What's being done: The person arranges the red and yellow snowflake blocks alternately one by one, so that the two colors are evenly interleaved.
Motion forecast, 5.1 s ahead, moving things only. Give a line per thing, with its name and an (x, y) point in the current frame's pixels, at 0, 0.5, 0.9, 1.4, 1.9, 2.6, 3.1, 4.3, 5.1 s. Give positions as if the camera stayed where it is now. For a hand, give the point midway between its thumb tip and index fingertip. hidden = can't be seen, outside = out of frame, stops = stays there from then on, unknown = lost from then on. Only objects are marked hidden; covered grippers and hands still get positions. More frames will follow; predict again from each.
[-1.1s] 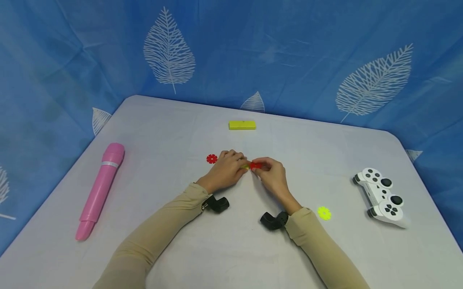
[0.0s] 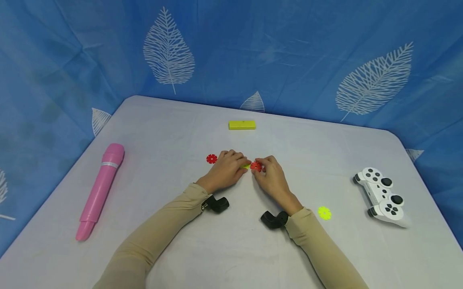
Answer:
left hand: (250, 167) (250, 167) (250, 167) (250, 166) (255, 169) (260, 169) stops
right hand: (256, 165) (255, 166) (255, 165) (254, 167) (262, 181) (310, 199) (329, 206) (326, 214) (318, 213)

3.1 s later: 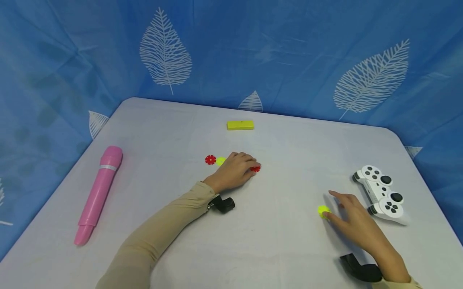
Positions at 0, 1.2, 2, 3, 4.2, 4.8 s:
yellow snowflake block: (323, 211) (325, 211) (323, 212) (308, 213) (274, 170) (268, 164)
right hand: (328, 205) (326, 212) (318, 212) (305, 213) (274, 171) (267, 163)

